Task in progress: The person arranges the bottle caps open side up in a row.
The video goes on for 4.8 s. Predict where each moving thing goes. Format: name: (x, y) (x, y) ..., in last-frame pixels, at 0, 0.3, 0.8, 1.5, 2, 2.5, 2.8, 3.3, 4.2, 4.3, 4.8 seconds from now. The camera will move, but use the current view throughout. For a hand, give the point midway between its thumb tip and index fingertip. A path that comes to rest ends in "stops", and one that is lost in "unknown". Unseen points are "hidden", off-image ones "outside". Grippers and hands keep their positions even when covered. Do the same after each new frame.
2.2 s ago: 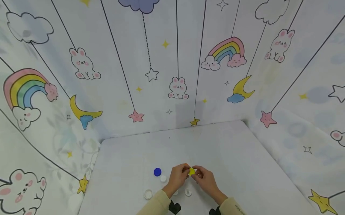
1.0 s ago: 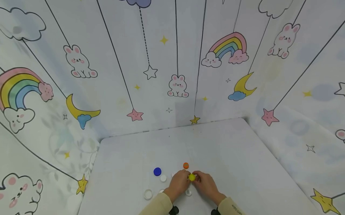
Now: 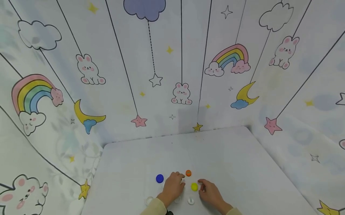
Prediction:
white bottle cap: hidden (178, 183) (178, 183) (178, 183) (178, 184) (178, 181) (177, 179) (176, 177) stops
left hand: (186, 182) (178, 181) (174, 183) (177, 184) (176, 185) (176, 182) (176, 180) stops
right hand: (200, 188) (201, 185) (189, 183) (181, 184) (181, 185) (181, 182) (180, 179) (179, 177) (181, 172) (180, 173) (179, 177)

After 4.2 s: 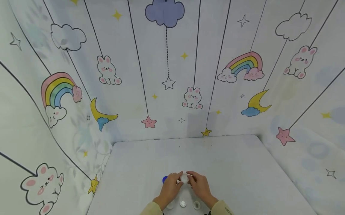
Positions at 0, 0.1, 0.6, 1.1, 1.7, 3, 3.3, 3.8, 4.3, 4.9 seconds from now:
white bottle cap: (184, 179) (184, 179) (183, 178) (183, 181) (184, 187) (182, 189) hidden hidden hidden hidden
left hand: (184, 179) (184, 179) (183, 180) (183, 183) (182, 189) (169, 178) (169, 187) (169, 190) (170, 189) (170, 184)
right hand: (188, 176) (188, 176) (186, 180) (186, 183) (187, 188) (183, 184) (176, 186) (174, 189) (173, 188) (172, 184)

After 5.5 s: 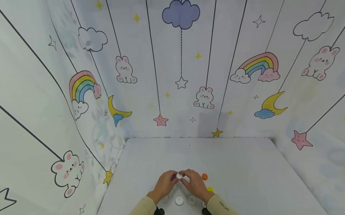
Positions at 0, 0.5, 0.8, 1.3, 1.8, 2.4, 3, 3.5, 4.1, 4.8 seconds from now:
small white bottle cap: (180, 176) (179, 176) (179, 176) (178, 178) (179, 178) (178, 183) (177, 186) (177, 187) stops
left hand: (179, 178) (180, 176) (180, 176) (178, 175) (179, 179) (177, 185) (176, 188) (176, 189) (172, 183) (173, 179)
right hand: (181, 177) (181, 176) (180, 175) (179, 178) (180, 180) (179, 184) (179, 187) (179, 188) (180, 185) (181, 180)

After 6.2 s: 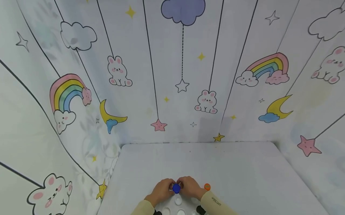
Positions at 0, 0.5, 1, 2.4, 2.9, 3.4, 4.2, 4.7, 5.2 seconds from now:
blue bottle cap: (176, 188) (176, 188) (175, 190) (174, 184) (174, 180) (175, 180) (175, 180) (175, 183) (174, 185)
left hand: (176, 190) (175, 190) (174, 192) (173, 185) (173, 182) (173, 180) (174, 182) (174, 186) (172, 186)
right hand: (179, 189) (179, 189) (178, 191) (176, 185) (176, 181) (177, 180) (177, 181) (176, 185) (174, 185)

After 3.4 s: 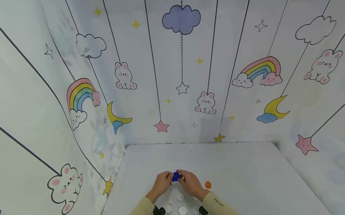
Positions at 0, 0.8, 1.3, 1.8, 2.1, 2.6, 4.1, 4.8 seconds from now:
blue bottle cap: (176, 176) (176, 176) (176, 180) (175, 181) (175, 182) (175, 183) stops
left hand: (175, 176) (175, 179) (175, 182) (174, 183) (173, 184) (173, 185) (182, 179) (199, 180)
right hand: (178, 176) (178, 178) (178, 182) (176, 181) (175, 184) (176, 187) (200, 177) (212, 183)

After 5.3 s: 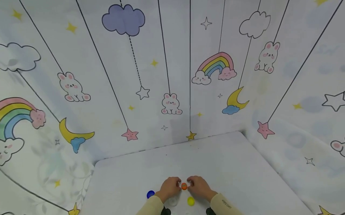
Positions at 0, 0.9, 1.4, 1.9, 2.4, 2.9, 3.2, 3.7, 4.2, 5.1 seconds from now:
right hand: (189, 186) (185, 188) (183, 187) (183, 186) (183, 185) (182, 183) (181, 182) (181, 181) (181, 182) (183, 186)

